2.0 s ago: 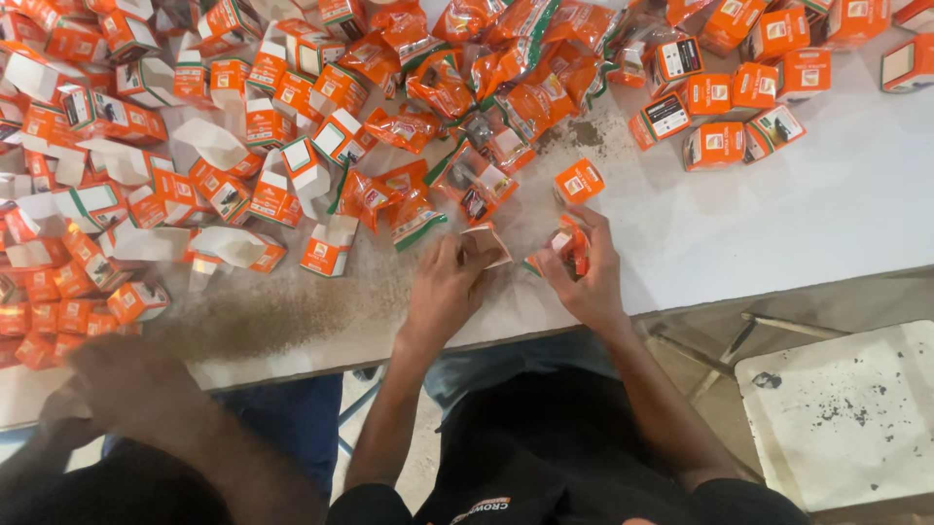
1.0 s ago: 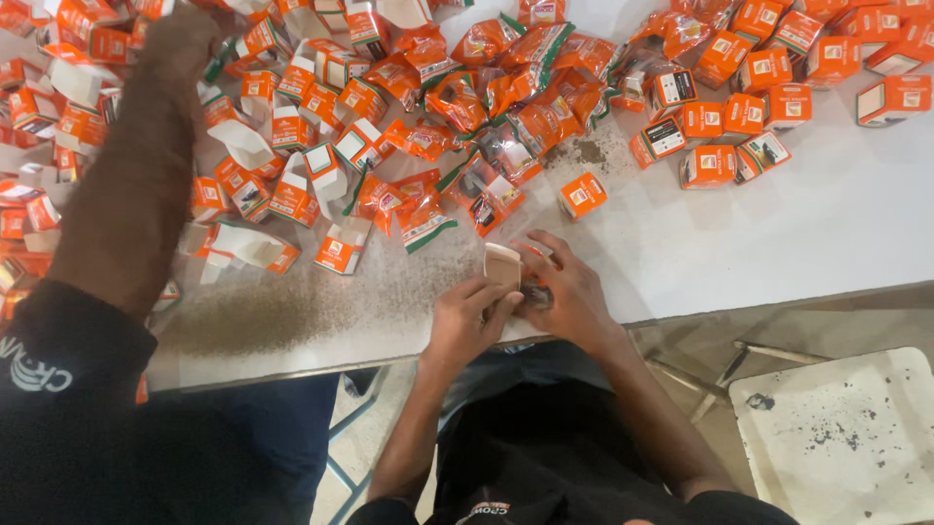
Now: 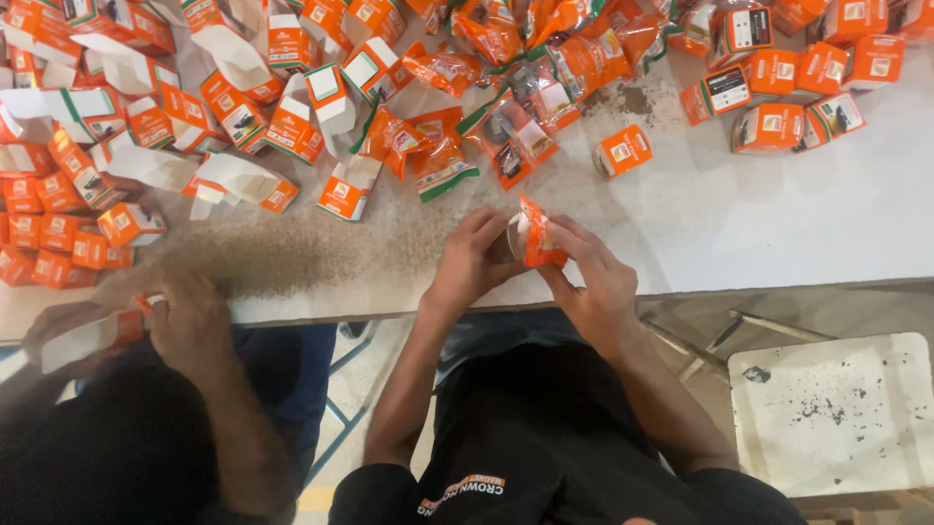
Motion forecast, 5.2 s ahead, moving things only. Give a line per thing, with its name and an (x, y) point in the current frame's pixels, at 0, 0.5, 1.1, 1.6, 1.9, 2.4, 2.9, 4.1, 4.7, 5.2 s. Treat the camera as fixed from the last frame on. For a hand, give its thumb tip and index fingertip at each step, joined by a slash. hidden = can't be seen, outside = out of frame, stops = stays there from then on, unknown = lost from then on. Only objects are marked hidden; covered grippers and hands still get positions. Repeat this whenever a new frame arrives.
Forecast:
small orange carton: (518, 241) (534, 244) (530, 240) (521, 215) (523, 211) (526, 209) (523, 224) (635, 134) stops
orange plastic parts packet: (539, 236) (542, 241) (530, 242) (518, 221) hidden hidden hidden hidden hidden hidden
small orange carton: (349, 188) (349, 188) (349, 188) (349, 188) (349, 188) (349, 188) (349, 188) (356, 193) (549, 241) (563, 244)
orange plastic parts packet: (439, 153) (439, 153) (439, 153) (439, 153) (439, 153) (439, 153) (439, 153) (452, 163) (631, 253) (579, 245)
left hand: (531, 265)/(521, 217) (546, 272)/(535, 220) (544, 264)/(535, 212) (522, 240)/(502, 210) (513, 244)/(514, 204) (515, 241)/(520, 209) (513, 250)/(514, 232) (378, 207)/(364, 195) (549, 261)/(552, 216) (555, 284)/(575, 195)
right hand: (535, 262)/(558, 216) (564, 259)/(559, 230) (542, 244)/(535, 228) (530, 237)/(530, 206) (528, 252)/(535, 201) (540, 239)/(529, 209) (539, 242)/(531, 223) (485, 203)/(470, 173) (625, 258)/(632, 224) (573, 257)/(582, 240)

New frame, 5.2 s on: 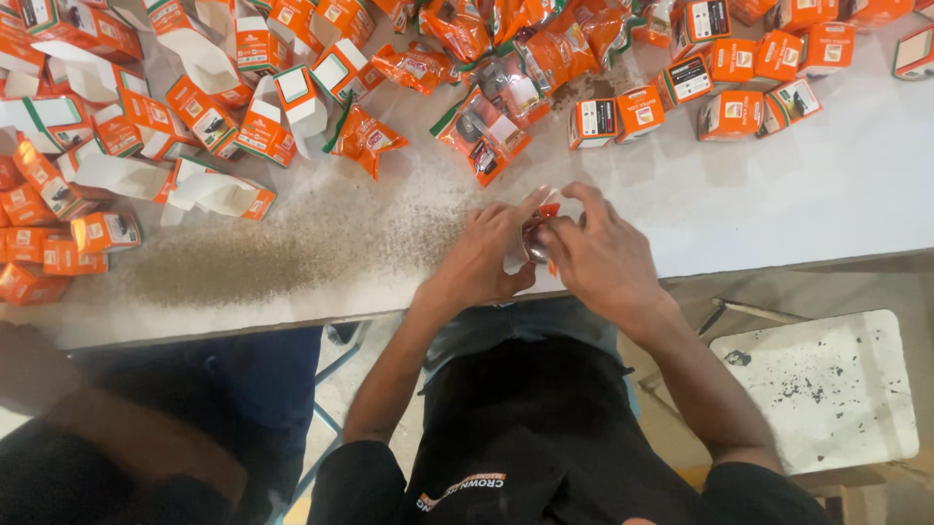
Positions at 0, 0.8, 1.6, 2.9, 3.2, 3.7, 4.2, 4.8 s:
small orange carton: (528, 233) (525, 231) (537, 237) (527, 246) (529, 250) (591, 181) (621, 159) (621, 159)
small orange carton: (301, 99) (301, 99) (301, 99) (301, 99) (301, 99) (301, 99) (289, 105) (392, 192)
orange plastic parts packet: (362, 139) (362, 139) (362, 139) (362, 139) (362, 139) (362, 139) (455, 229) (456, 209)
left hand: (526, 276)/(540, 187) (521, 260)/(529, 189) (530, 254)/(522, 222) (520, 270)/(526, 252) (517, 292)/(514, 279) (388, 211)/(402, 174) (318, 120)/(312, 74) (369, 202)/(386, 151)
right hand: (542, 249)/(550, 232) (535, 239)/(537, 227) (539, 261)/(557, 223) (536, 270)/(532, 247) (543, 283)/(533, 266) (555, 227)/(555, 194) (488, 216)/(468, 185) (461, 246)/(457, 227)

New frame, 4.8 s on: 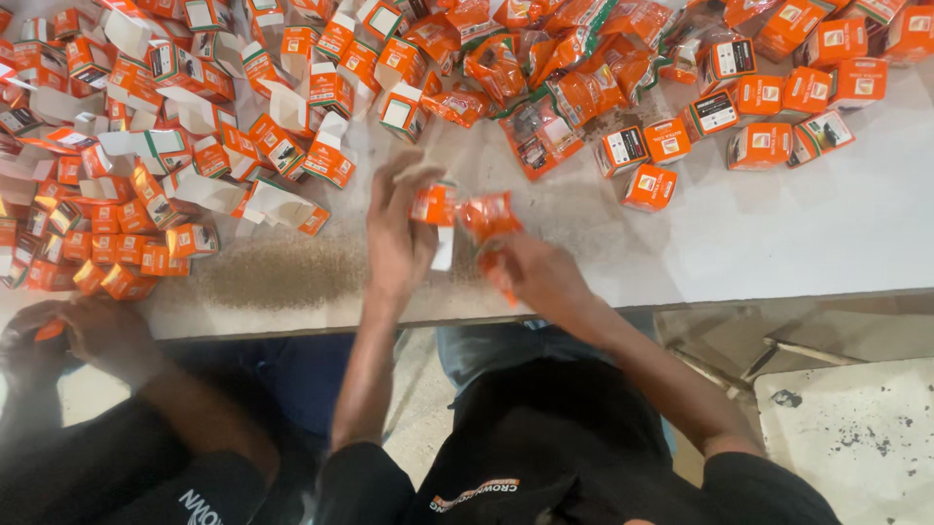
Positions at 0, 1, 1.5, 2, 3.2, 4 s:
small orange carton: (433, 211) (542, 281) (535, 250) (539, 240) (530, 222) (534, 224)
orange plastic parts packet: (492, 230) (590, 318) (618, 249) (531, 251) (525, 237) (535, 244)
left hand: (414, 222)/(431, 177) (531, 309)/(526, 224) (555, 273)/(537, 226) (555, 273)/(540, 228) (540, 255)/(531, 206) (545, 268)/(519, 214)
right hand: (496, 266)/(493, 248) (577, 271)/(572, 266) (647, 248)/(661, 213) (559, 294)/(553, 251) (533, 258)/(535, 212) (530, 286)/(539, 231)

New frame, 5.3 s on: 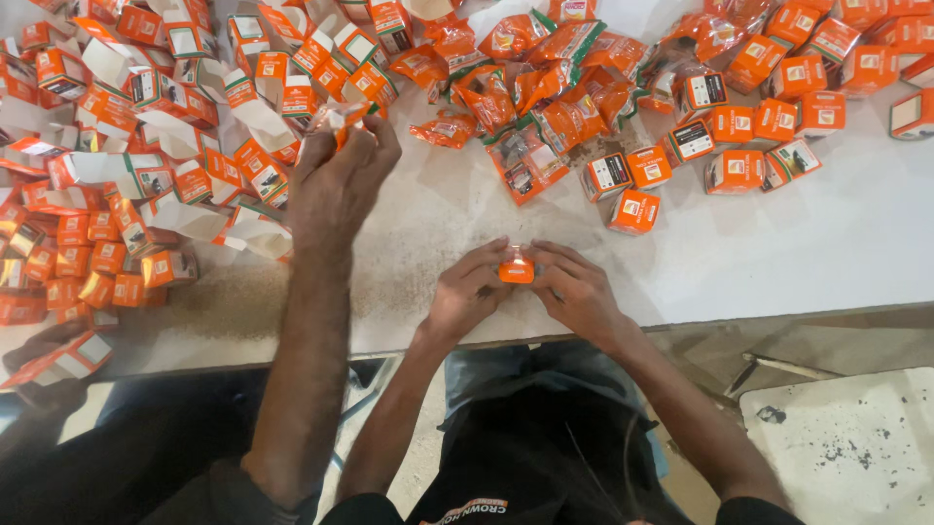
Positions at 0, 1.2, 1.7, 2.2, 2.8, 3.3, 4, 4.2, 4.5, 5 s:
small orange carton: (515, 265) (517, 256) (518, 260) (516, 258) (581, 202) stops
small orange carton: (360, 135) (360, 135) (360, 135) (360, 135) (323, 134) (421, 217) (515, 264) (525, 273) (527, 279) (532, 278)
orange plastic parts packet: (444, 130) (444, 130) (444, 130) (444, 130) (440, 131) (514, 232) (585, 274) (541, 289) (532, 285) (533, 287)
orange plastic parts packet: (527, 160) (527, 160) (527, 160) (527, 160) (533, 155) (525, 193) (525, 210) stops
left hand: (514, 280)/(509, 276) (509, 273)/(504, 264) (522, 295)/(514, 285) (522, 290)/(519, 280) (372, 147)/(343, 105) (454, 233)/(426, 217) (531, 297)/(521, 248) (538, 311)/(533, 241) (548, 318)/(537, 245) (556, 315)/(544, 255)
right hand: (529, 280)/(535, 280) (531, 279)/(528, 252) (543, 280)/(533, 269) (543, 292)/(531, 277) (463, 183)/(453, 137) (527, 240)/(527, 226) (576, 306)/(607, 264) (547, 309)/(548, 272) (535, 297)/(539, 268) (560, 297)/(556, 286)

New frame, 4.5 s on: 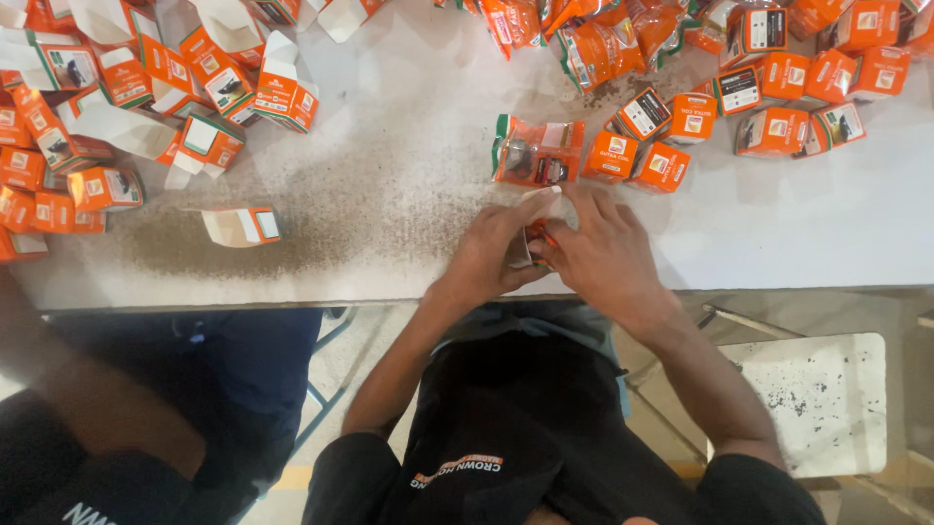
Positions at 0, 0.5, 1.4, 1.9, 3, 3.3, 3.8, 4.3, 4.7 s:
small orange carton: (534, 233) (538, 231) (538, 229) (539, 231) (538, 248) (646, 207) stops
orange plastic parts packet: (537, 150) (537, 150) (537, 150) (537, 150) (537, 150) (546, 173) (533, 236) (563, 215) (572, 225)
small orange carton: (286, 90) (286, 90) (286, 90) (286, 90) (286, 90) (286, 90) (297, 87) (513, 213) (520, 233)
left hand: (543, 271)/(544, 193) (553, 268)/(552, 205) (537, 253)/(518, 210) (529, 259)/(530, 240) (513, 275)/(522, 259) (528, 192)/(532, 156) (319, 123)/(271, 67) (528, 239)/(508, 192) (536, 258)/(512, 205)
right hand: (535, 249)/(543, 218) (559, 250)/(557, 238) (528, 261)/(556, 207) (542, 258)/(544, 242) (540, 273)/(541, 262) (546, 239)/(558, 193) (528, 247)/(531, 212) (566, 231)/(585, 200) (588, 230)/(587, 217)

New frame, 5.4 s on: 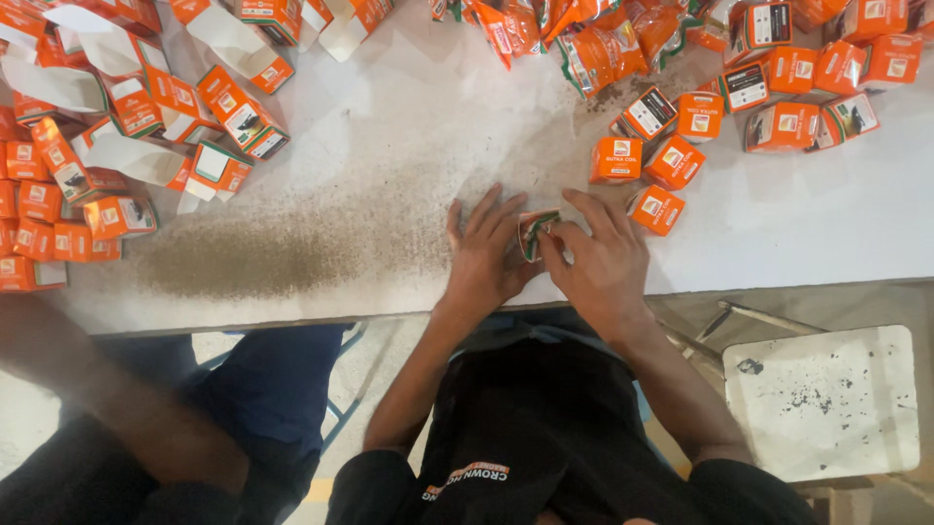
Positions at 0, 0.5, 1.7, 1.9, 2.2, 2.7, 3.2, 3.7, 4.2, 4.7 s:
small orange carton: (537, 236) (537, 236) (549, 219) (551, 220) (549, 234) (555, 235) (556, 228) (558, 228) (620, 179) (620, 179)
small orange carton: (245, 50) (245, 50) (245, 50) (245, 50) (245, 50) (245, 50) (245, 50) (245, 50) (244, 42) (484, 166)
orange plastic parts packet: (506, 25) (506, 25) (506, 25) (506, 25) (506, 25) (506, 25) (506, 25) (506, 25) (506, 25) (533, 250)
left hand: (548, 267)/(536, 216) (533, 265)/(525, 217) (532, 252)/(541, 215) (530, 249)/(544, 210) (536, 249)/(537, 235) (539, 258)/(539, 248) (543, 256)/(543, 238) (547, 261)/(548, 247) (272, 65)/(260, 64) (499, 198)/(483, 137)
right hand: (549, 237)/(558, 227) (529, 241)/(540, 228) (547, 250)/(552, 217) (547, 249)/(550, 222) (559, 247)/(568, 248) (553, 255)/(563, 234) (555, 246)/(567, 234) (559, 257)/(570, 250) (494, 133)/(491, 83) (540, 265)/(528, 235)

